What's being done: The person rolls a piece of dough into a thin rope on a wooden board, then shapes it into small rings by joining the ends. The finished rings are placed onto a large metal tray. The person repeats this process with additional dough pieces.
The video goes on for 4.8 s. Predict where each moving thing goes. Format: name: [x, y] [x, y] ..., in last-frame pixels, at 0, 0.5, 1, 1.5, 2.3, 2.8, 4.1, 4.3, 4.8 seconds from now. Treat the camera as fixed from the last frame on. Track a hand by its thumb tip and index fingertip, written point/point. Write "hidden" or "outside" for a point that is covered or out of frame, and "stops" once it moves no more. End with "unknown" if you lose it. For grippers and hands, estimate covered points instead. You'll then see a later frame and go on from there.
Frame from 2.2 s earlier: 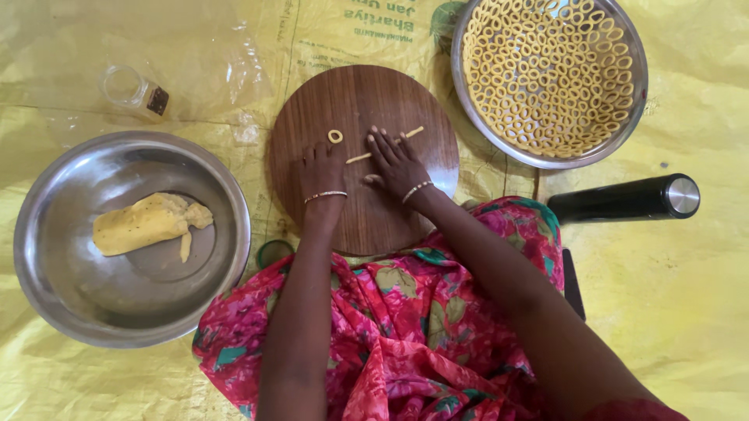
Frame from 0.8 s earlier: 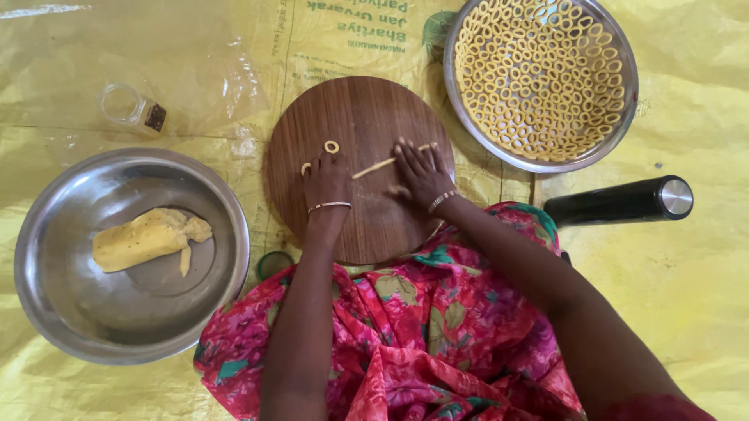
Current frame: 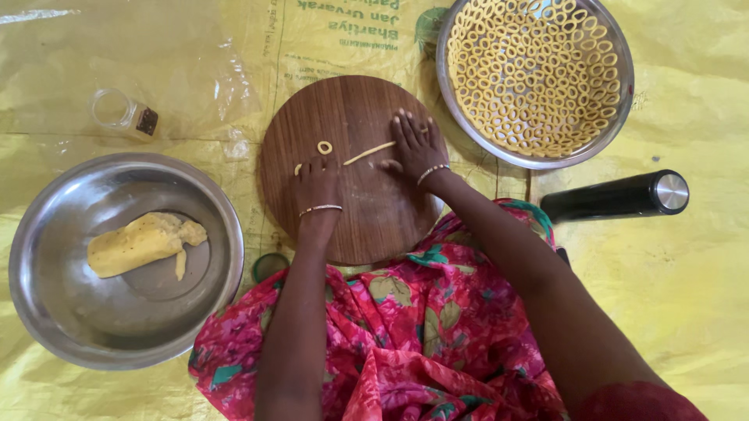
thin yellow dough rope: [387, 145] [394, 144] [393, 147] [401, 149] [375, 173] [368, 173] [372, 159] [382, 168] [391, 159]
left hand: [337, 176]/[329, 155] [335, 179]/[331, 157] [355, 176]/[345, 163] [367, 175]/[359, 161] [332, 195]/[333, 195] [336, 200]/[328, 190] [340, 194]/[330, 190] [340, 190]/[334, 183] [342, 188]/[333, 185]
right hand: [383, 165]/[398, 119] [391, 161]/[408, 115] [400, 164]/[410, 123] [439, 137]/[432, 123] [412, 158]/[402, 148] [384, 180]/[391, 138] [391, 168]/[404, 125] [408, 196]/[417, 151] [415, 191]/[426, 145]

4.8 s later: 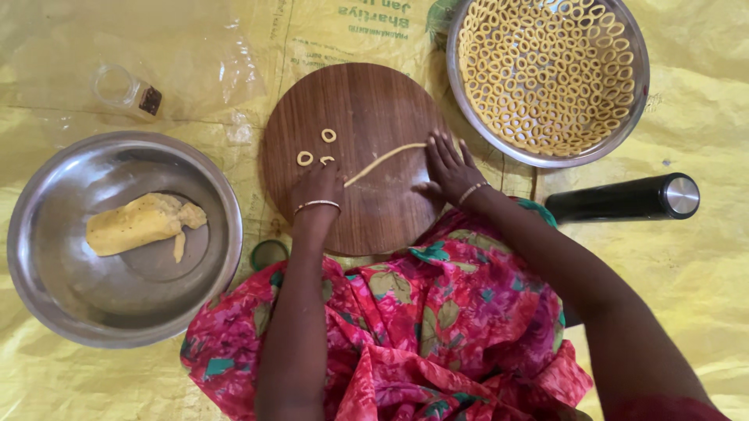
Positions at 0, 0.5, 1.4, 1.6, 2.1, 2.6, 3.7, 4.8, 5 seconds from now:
thin yellow dough rope: [396, 150] [396, 145] [404, 150] [404, 145] [406, 140] [416, 137] [420, 134] [393, 148] [393, 148]
left hand: [344, 177]/[335, 173] [341, 174]/[335, 166] [364, 166]/[360, 159] [361, 163]/[362, 162] [359, 159]/[361, 164] [369, 152]/[369, 149] [371, 151]/[367, 148] [358, 143]/[357, 139] [357, 142]/[362, 142]
right hand: [418, 184]/[432, 138] [425, 156]/[438, 116] [442, 139]/[440, 127] [384, 182]/[385, 165] [375, 173]/[380, 167] [386, 163]/[387, 151] [381, 159]/[375, 144] [368, 154]/[374, 146] [373, 153]/[378, 142]

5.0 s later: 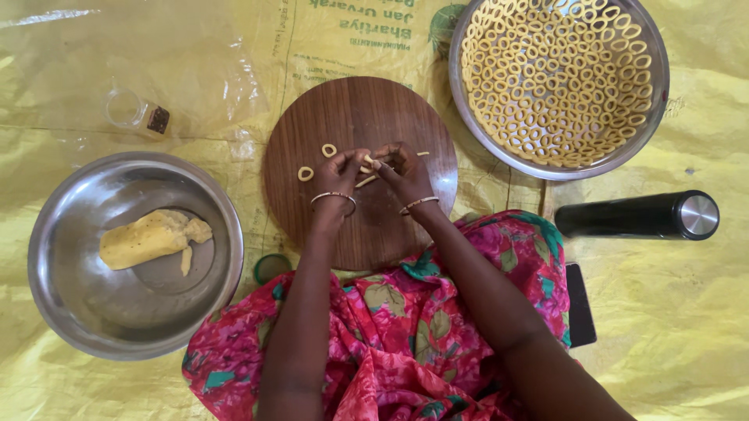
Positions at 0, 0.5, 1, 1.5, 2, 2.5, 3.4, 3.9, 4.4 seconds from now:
thin yellow dough rope: [387, 167] [387, 167] [387, 167] [387, 167] [387, 167] [400, 161] [382, 151] [370, 167] [371, 159]
small yellow dough ring: [370, 161] [373, 169] [372, 170] [373, 169] [351, 160] [355, 159] [362, 158] stops
left hand: [360, 155]/[366, 154] [365, 164]/[366, 156] [362, 164]/[365, 157] [362, 166]/[363, 158] [348, 154]/[345, 148] [346, 166]/[351, 149] [362, 155]/[372, 167] [356, 154]/[359, 149] [370, 159]/[371, 150]
right hand: [377, 165]/[381, 154] [380, 165]/[382, 152] [381, 162]/[379, 152] [382, 161]/[380, 151] [395, 155]/[394, 143] [361, 191]/[359, 175] [391, 147]/[392, 140] [390, 161]/[388, 154] [380, 169]/[377, 157]

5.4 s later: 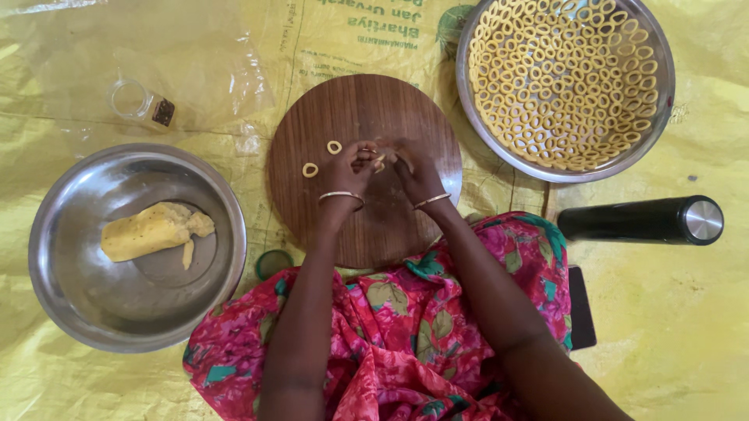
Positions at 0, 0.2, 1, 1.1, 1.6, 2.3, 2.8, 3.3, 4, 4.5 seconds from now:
thin yellow dough rope: [380, 163] [377, 162] [393, 168] [395, 168] [395, 168] [395, 168] [395, 168] hidden hidden hidden
left hand: [380, 163]/[376, 147] [372, 162]/[369, 148] [360, 149]/[359, 142] [360, 150]/[359, 144] [376, 164]/[371, 140] [358, 147]/[357, 144] [360, 148]/[361, 145] stops
right hand: [393, 157]/[384, 142] [384, 167]/[380, 148] [401, 166]/[397, 154] [398, 169]/[395, 154] [386, 161]/[387, 158] [406, 162]/[398, 156] [407, 159]/[404, 151] [387, 154]/[388, 156] [382, 164]/[381, 159] [385, 160]/[382, 152]

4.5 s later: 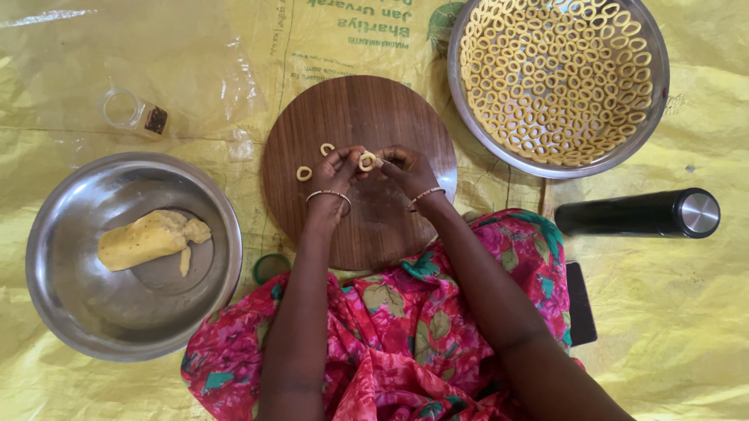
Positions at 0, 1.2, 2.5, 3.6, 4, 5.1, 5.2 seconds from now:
thin yellow dough rope: hidden [387, 146] [372, 163] stops
small yellow dough ring: [367, 161] hidden [371, 183] stops
right hand: [379, 164]/[376, 157] [395, 150]/[391, 147] [383, 160]/[380, 155] stops

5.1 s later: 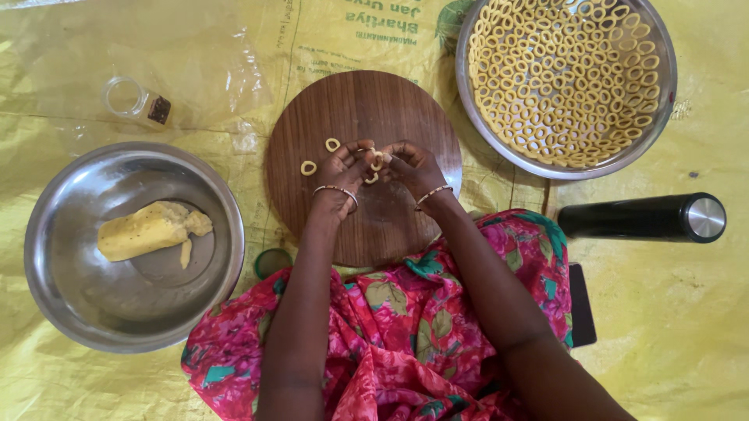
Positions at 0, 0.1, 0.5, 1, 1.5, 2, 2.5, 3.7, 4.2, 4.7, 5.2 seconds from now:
thin yellow dough rope: [377, 159] [377, 159] [362, 155] [372, 159] [381, 159] [502, 95] [494, 100] hidden hidden hidden hidden
left hand: [368, 156]/[368, 144] [365, 153]/[367, 142] [363, 152]/[358, 143] [370, 157]/[367, 149] [380, 159]/[373, 153] [387, 163]/[381, 152] [390, 163]/[384, 153] [389, 162]/[385, 152] [373, 156]/[370, 149] [364, 160]/[362, 155] [395, 166]/[393, 157]
right hand: [388, 156]/[382, 154] [388, 155]/[383, 153] [405, 161]/[397, 147] [394, 157]/[386, 152] [386, 162]/[389, 158] [489, 90]/[496, 89] [486, 100]/[491, 95] [501, 92]/[500, 88] [503, 89]/[499, 83] [406, 145]/[403, 146] [437, 146]/[414, 143]

